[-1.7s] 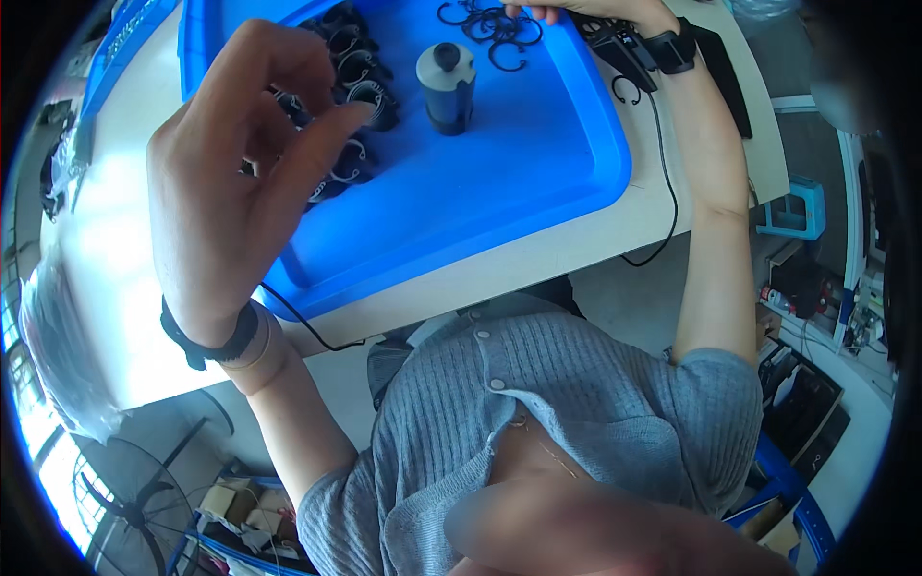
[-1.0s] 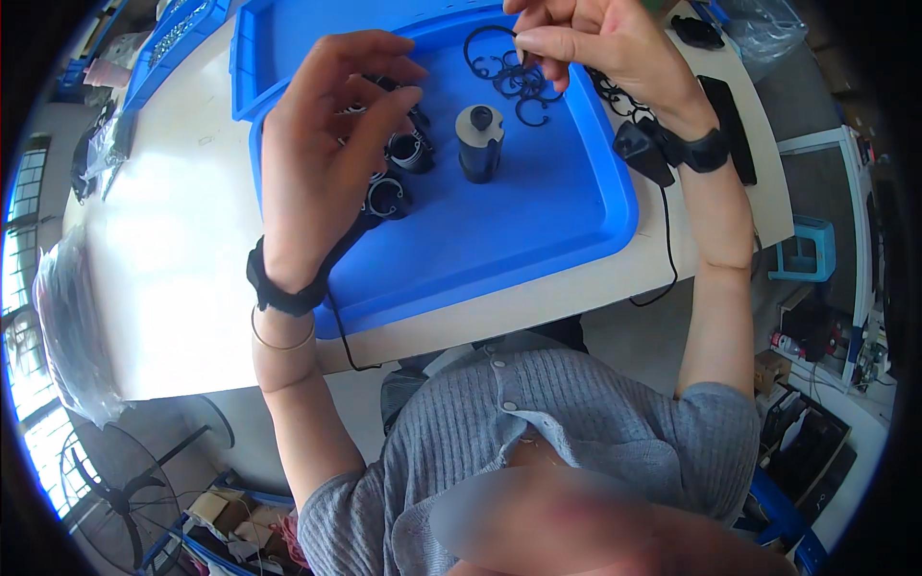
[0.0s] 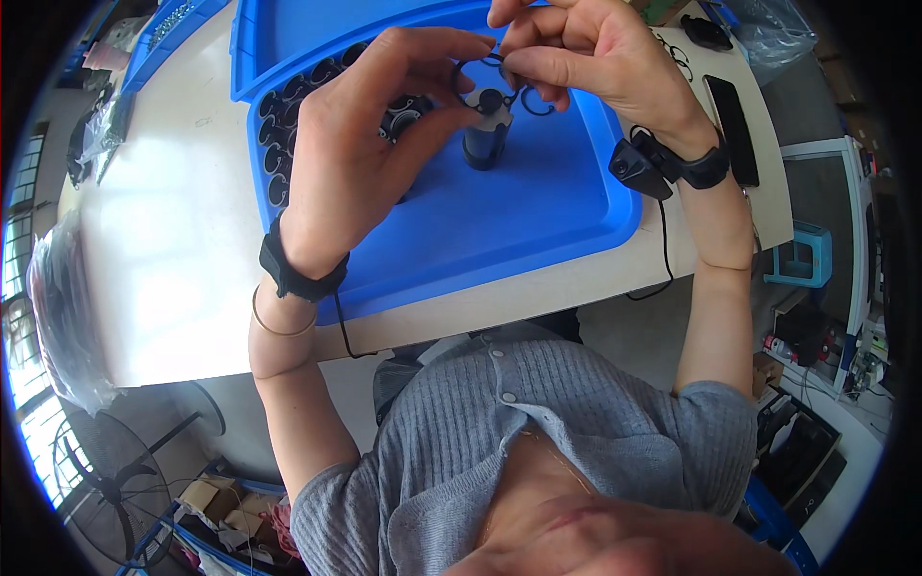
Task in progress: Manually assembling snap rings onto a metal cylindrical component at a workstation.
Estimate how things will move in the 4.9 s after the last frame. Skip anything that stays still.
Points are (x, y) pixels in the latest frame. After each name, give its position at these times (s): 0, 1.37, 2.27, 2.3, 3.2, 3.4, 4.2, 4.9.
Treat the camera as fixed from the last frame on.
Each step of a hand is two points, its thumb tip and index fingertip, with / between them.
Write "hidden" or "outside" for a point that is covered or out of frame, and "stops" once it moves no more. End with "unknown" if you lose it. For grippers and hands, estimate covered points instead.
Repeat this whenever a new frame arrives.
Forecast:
black snap ring: (486, 84) (485, 108) (520, 75) (524, 67) hidden hidden hidden hidden
left hand: (468, 116)/(477, 51) (477, 141)/(482, 55) (475, 148)/(477, 64) (476, 147)/(478, 64) (474, 126)/(470, 56) (471, 126)/(470, 53) (456, 110)/(455, 47) (454, 109)/(449, 56)
right hand: (513, 60)/(495, 24) (516, 95)/(489, 64) (515, 81)/(494, 54) (520, 74)/(500, 48) (562, 82)/(558, 55) (562, 76)/(563, 61) (555, 46)/(551, 35) (541, 47)/(528, 41)

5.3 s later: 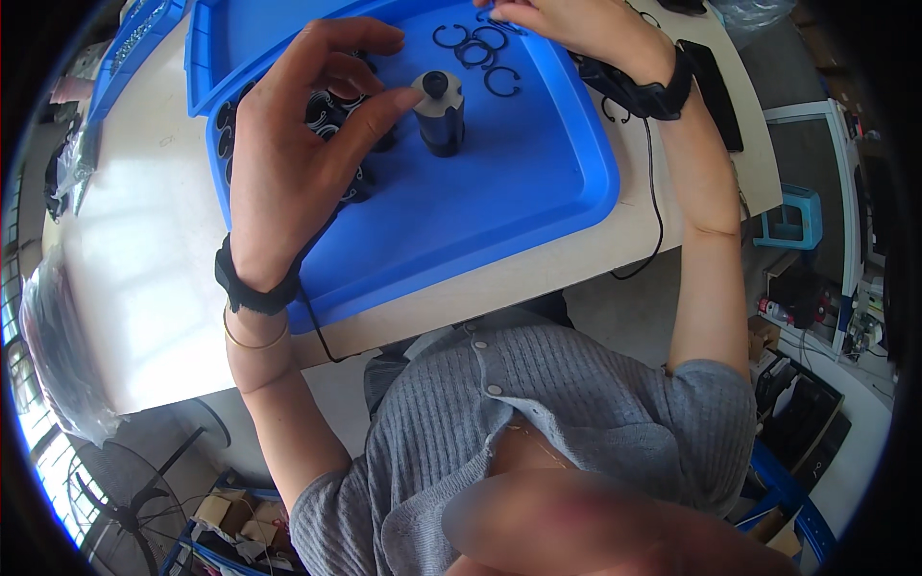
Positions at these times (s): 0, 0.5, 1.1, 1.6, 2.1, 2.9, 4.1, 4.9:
black snap ring: hidden hidden (470, 18) (452, 66) (433, 63) (443, 79) (436, 94) hidden
left hand: (404, 99)/(396, 43) (403, 100)/(396, 46) (396, 94)/(388, 44) (385, 89)/(381, 43) (368, 81)/(366, 40) (407, 102)/(422, 51) (432, 129)/(420, 41) (430, 118)/(417, 38)
right hand: (499, 10)/(489, 4) (493, 18)/(493, 11) (479, 9)/outside (466, 45)/(457, 36) (454, 38)/(452, 33) (445, 40)/(455, 64) (469, 76)/(460, 68) (522, 83)/(524, 53)

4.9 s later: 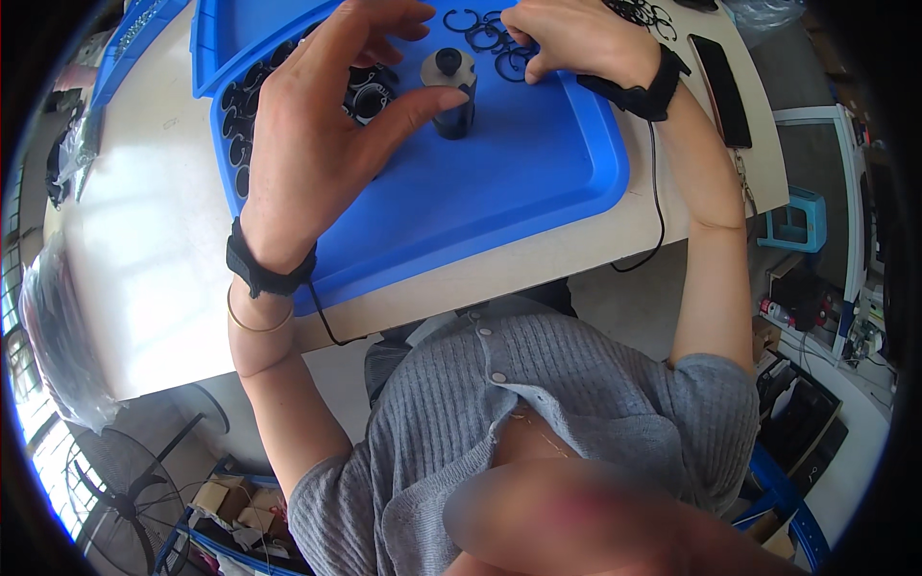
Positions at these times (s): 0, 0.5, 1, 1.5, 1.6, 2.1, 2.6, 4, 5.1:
black snap ring: hidden hidden hidden outside outside (445, 37) (440, 39) (447, 72) (430, 53)
left hand: (440, 97)/(429, 17) (438, 99)/(427, 23) (430, 95)/(422, 33) (388, 58)/(390, 15) (380, 51)/(382, 7) (403, 51)/(381, 5) (432, 58)/outside (429, 103)/(427, 19) (437, 85)/outside
right hand: (532, 70)/(534, 40) (524, 54)/(516, 25) (519, 19)/outside (506, 8)/outside (503, 16)/outside (491, 50)/outside (493, 52)/outside (494, 78)/(473, 32) (485, 40)/(506, 30)

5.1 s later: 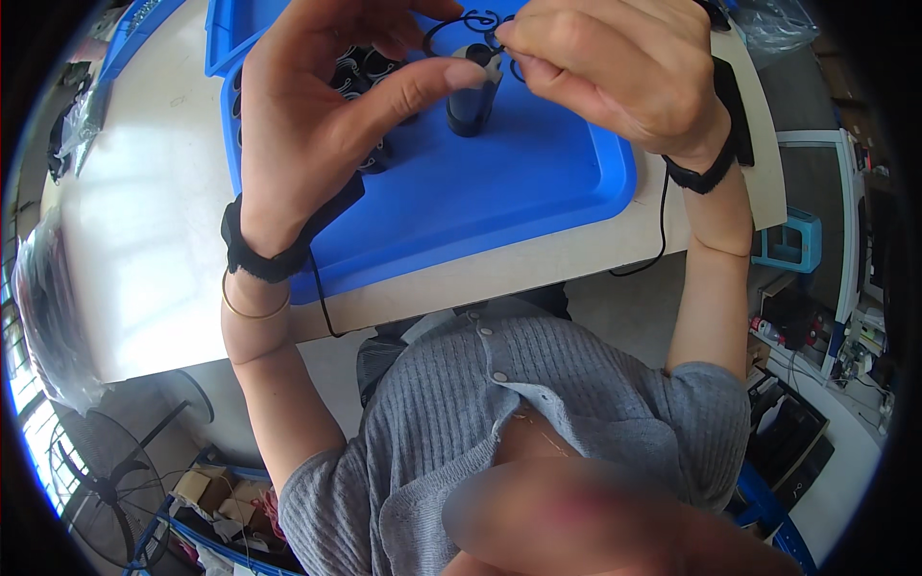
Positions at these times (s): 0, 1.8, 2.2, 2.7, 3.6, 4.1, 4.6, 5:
black snap ring: (461, 48) (471, 73) hidden hidden hidden hidden hidden hidden
black snap ring: hidden hidden hidden hidden hidden outside (461, 23) (471, 28)
left hand: (464, 79)/outside (465, 103)/(465, 23) (461, 99)/(452, 13) (461, 73)/(437, 1) (439, 62)/(437, 6) (420, 33)/outside (411, 29)/outside (410, 42)/(417, 5)
right hand: (516, 40)/(539, 33) (526, 70)/(520, 42) (533, 46)/(527, 18) (538, 76)/(547, 50) (523, 13)/(525, 15) (506, 23)/(508, 8) (495, 47)/(496, 24) (504, 10)/(500, 11)

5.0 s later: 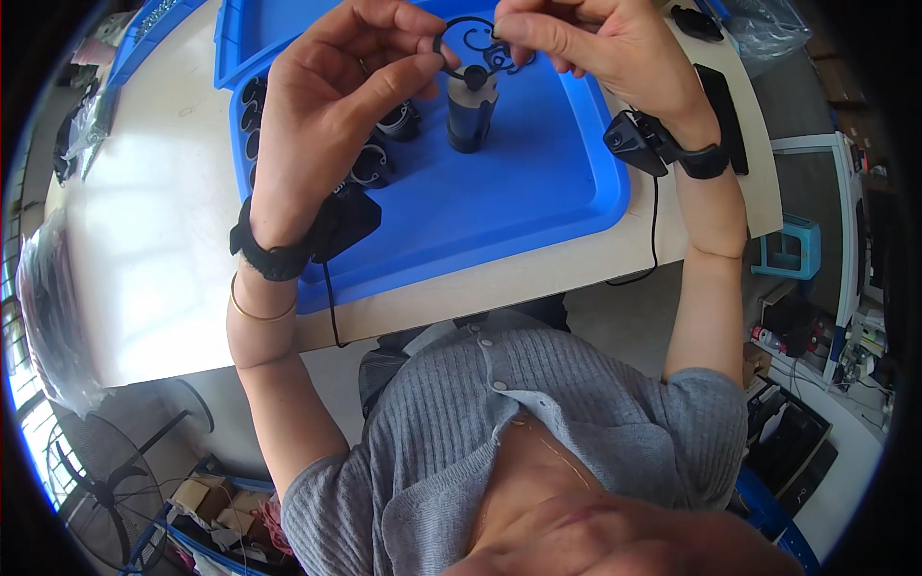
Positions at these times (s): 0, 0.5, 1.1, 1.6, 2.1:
black snap ring: (470, 49) (470, 52) (485, 71) (487, 98) (498, 129)
left hand: (413, 62)/(420, 26) (419, 64)/(418, 34) (462, 95)/(452, 57) (475, 129)/(455, 100) (483, 170)/(476, 134)
right hand: (501, 31)/(497, 31) (506, 63)/(513, 49) (519, 68)/(526, 64) (507, 85)/(518, 86) (503, 120)/(527, 106)

